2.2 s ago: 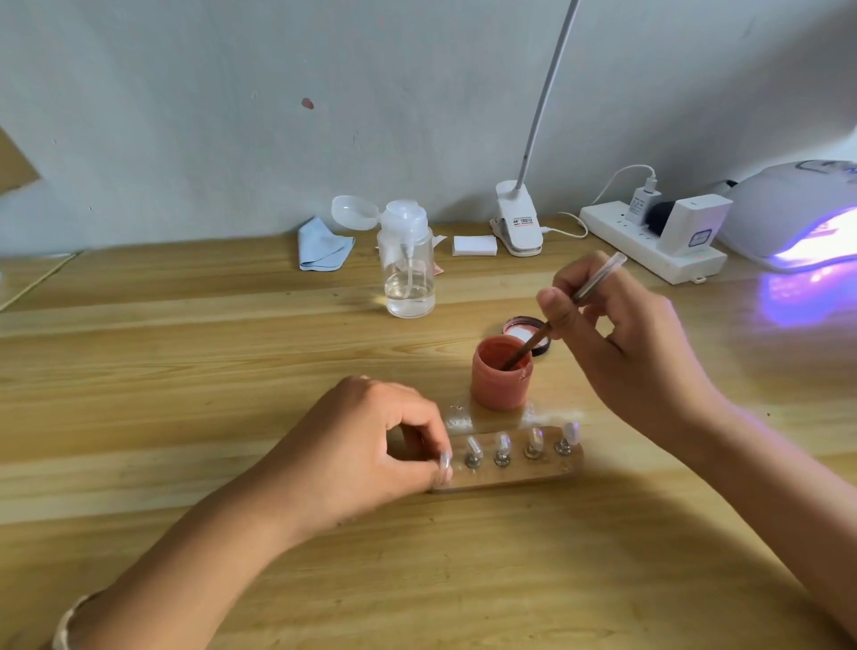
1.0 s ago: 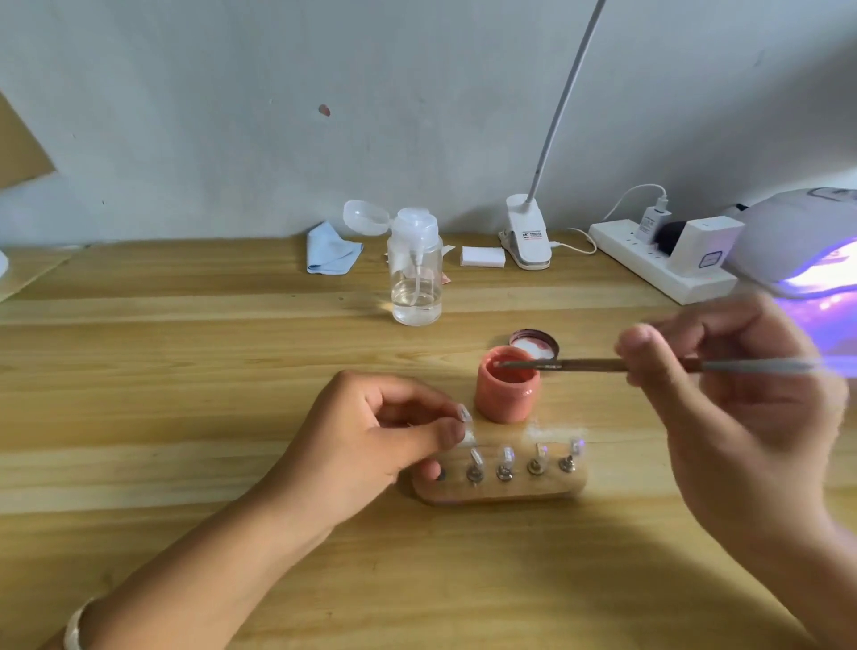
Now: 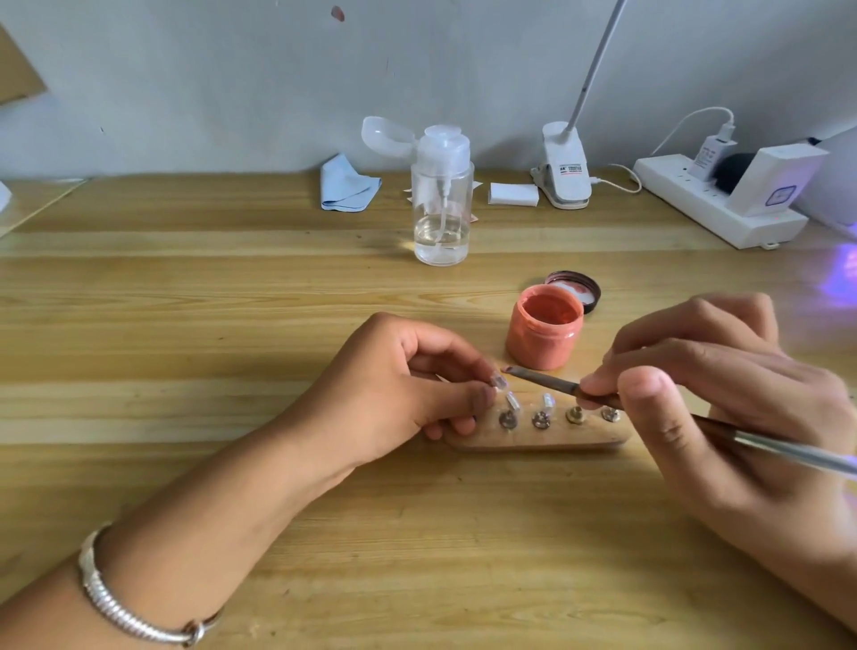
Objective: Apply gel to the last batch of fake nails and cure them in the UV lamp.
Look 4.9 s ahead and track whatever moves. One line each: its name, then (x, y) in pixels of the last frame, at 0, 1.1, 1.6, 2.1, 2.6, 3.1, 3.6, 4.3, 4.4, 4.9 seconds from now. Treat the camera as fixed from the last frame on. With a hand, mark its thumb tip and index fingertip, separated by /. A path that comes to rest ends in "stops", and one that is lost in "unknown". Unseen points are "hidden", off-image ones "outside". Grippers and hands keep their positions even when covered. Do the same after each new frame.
thin gel nail brush: (683, 418) (683, 429) (681, 428) (686, 433) (687, 425) (696, 414) (699, 414) (700, 412) (704, 408) (699, 396)
right hand: (642, 353)/(598, 388) (623, 359)/(593, 397) (627, 361)/(586, 391) (634, 357)/(597, 403) (640, 353)/(590, 395) (660, 336)/(599, 390) (668, 337)/(605, 390) (660, 334)/(594, 389) (675, 327)/(603, 387) (657, 321)/(591, 370)

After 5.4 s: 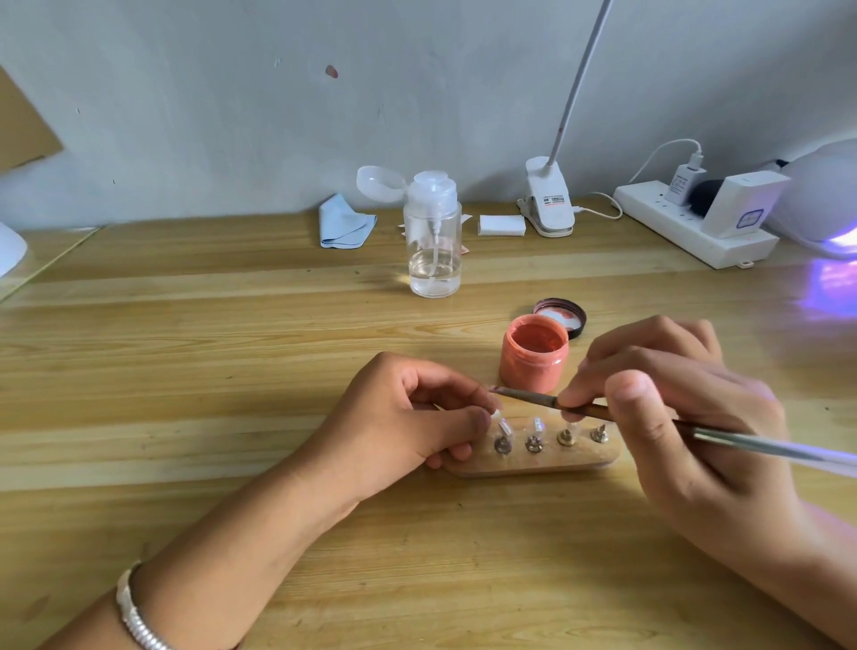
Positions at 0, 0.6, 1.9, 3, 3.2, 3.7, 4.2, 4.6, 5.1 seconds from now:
thin gel nail brush: (674, 426) (680, 424) (703, 403) (694, 404) (702, 412) (703, 419) (704, 411) stops
fake nail on metal peg: (494, 414) (494, 412) (491, 383) (500, 380) stops
left hand: (487, 421)/(498, 417) (489, 424)/(496, 417) (504, 388)/(500, 387) (500, 401)/(502, 395) stops
right hand: (624, 356)/(573, 402) (628, 354)/(574, 407) (690, 315)/(637, 366) (661, 330)/(612, 384) (653, 335)/(603, 392) (669, 335)/(612, 405) (682, 328)/(616, 389) (676, 334)/(613, 392) (674, 338)/(605, 388)

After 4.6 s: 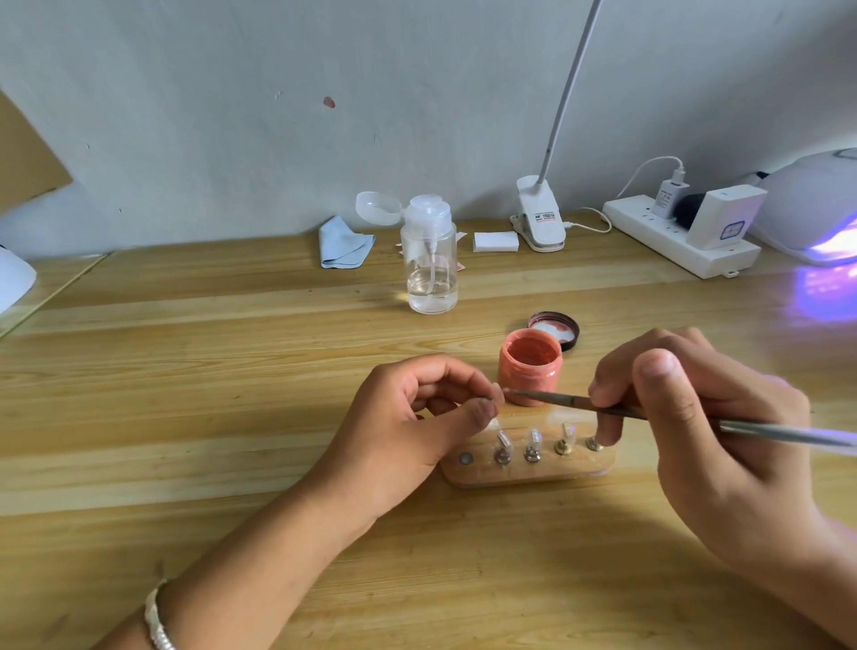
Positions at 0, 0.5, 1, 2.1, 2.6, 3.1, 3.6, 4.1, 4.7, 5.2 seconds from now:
thin gel nail brush: (683, 418) (678, 416) (677, 418) (682, 410) (682, 415) (702, 389) (703, 382) (658, 311) (607, 317) (645, 300)
fake nail on metal peg: (497, 395) (497, 395) (498, 396) (494, 397) (483, 388) (471, 436) (467, 446) stops
fake nail on metal peg: (503, 449) (503, 449) (503, 449) (503, 449) (503, 449) (503, 449) (503, 449) (503, 446) (502, 402) (489, 380)
left hand: (501, 412)/(499, 404) (497, 413)/(495, 406) (491, 412)/(492, 404) (499, 402)/(500, 394) (498, 395)/(498, 394) (485, 464)/(480, 440) (487, 474)/(485, 443) (522, 463)/(514, 446) (504, 416)/(503, 400) (490, 393)/(494, 383)
right hand: (655, 347)/(602, 402) (653, 351)/(595, 398) (651, 349)/(588, 401) (672, 336)/(595, 390) (692, 334)/(603, 400) (726, 308)/(630, 382) (719, 296)/(634, 370) (619, 295)/(608, 327) (575, 312)/(571, 341) (610, 284)/(598, 317)

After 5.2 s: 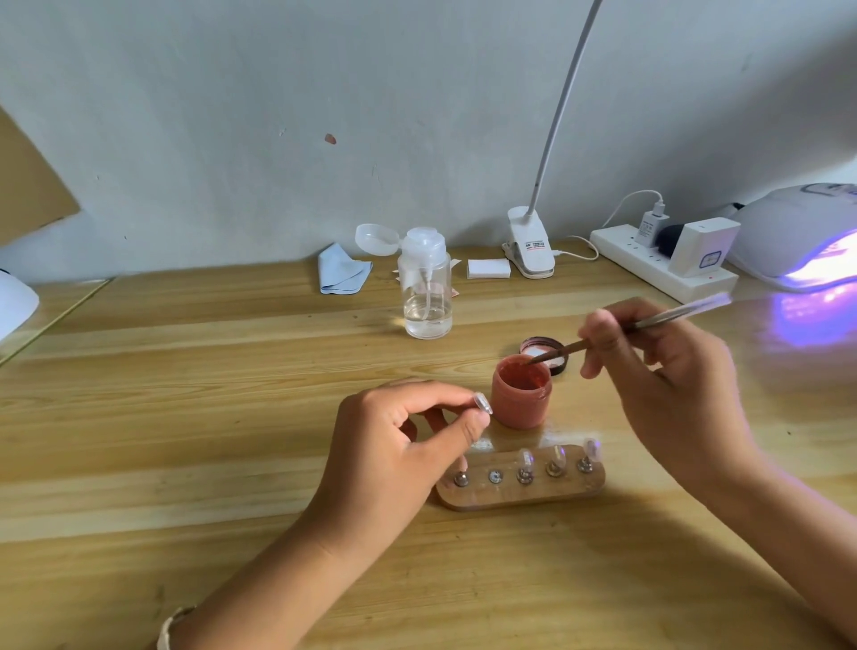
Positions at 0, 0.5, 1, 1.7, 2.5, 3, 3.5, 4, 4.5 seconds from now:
thin gel nail brush: (625, 330) (640, 343) (615, 359) (618, 357) (626, 357) (629, 356) (633, 356) (624, 360) (628, 360)
right hand: (594, 315)/(583, 345) (659, 318)/(619, 348) (614, 337)/(591, 368) (623, 332)/(596, 364) (630, 326)/(608, 360) (635, 329)/(608, 361) (638, 327)/(609, 360) (631, 330)/(608, 363) (632, 331)/(613, 367)

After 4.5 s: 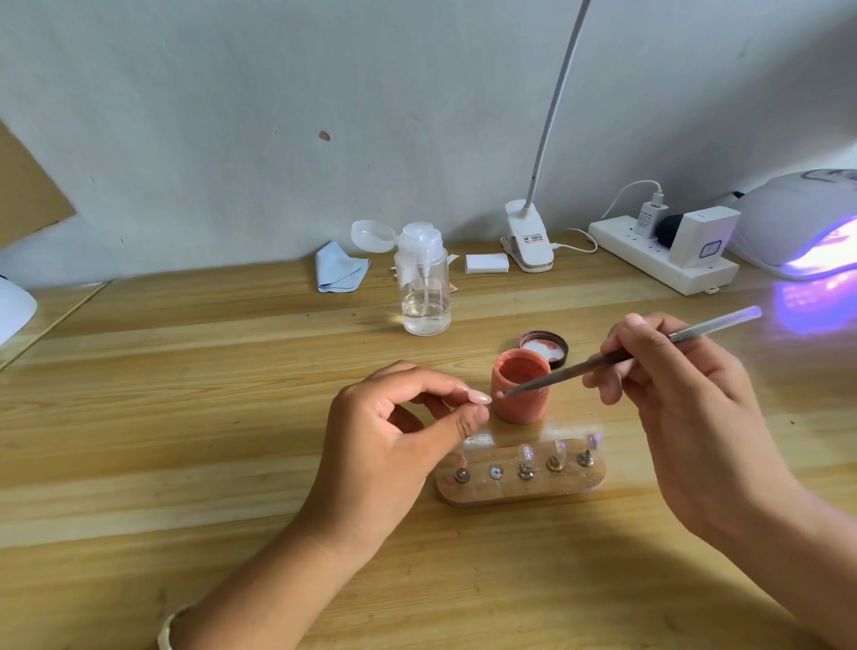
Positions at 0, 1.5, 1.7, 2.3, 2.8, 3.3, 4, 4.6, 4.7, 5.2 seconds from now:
thin gel nail brush: (627, 352) (620, 356) (618, 359) (622, 358) (631, 357) (637, 353) (631, 359) (635, 354) (646, 349) (643, 348)
right hand: (630, 323)/(612, 359) (637, 328)/(598, 363) (630, 328)/(593, 366) (629, 327)/(600, 365) (634, 320)/(605, 364) (644, 314)/(610, 363) (640, 330)/(598, 367) (631, 328)/(601, 363) (642, 323)/(612, 356) (647, 320)/(619, 354)

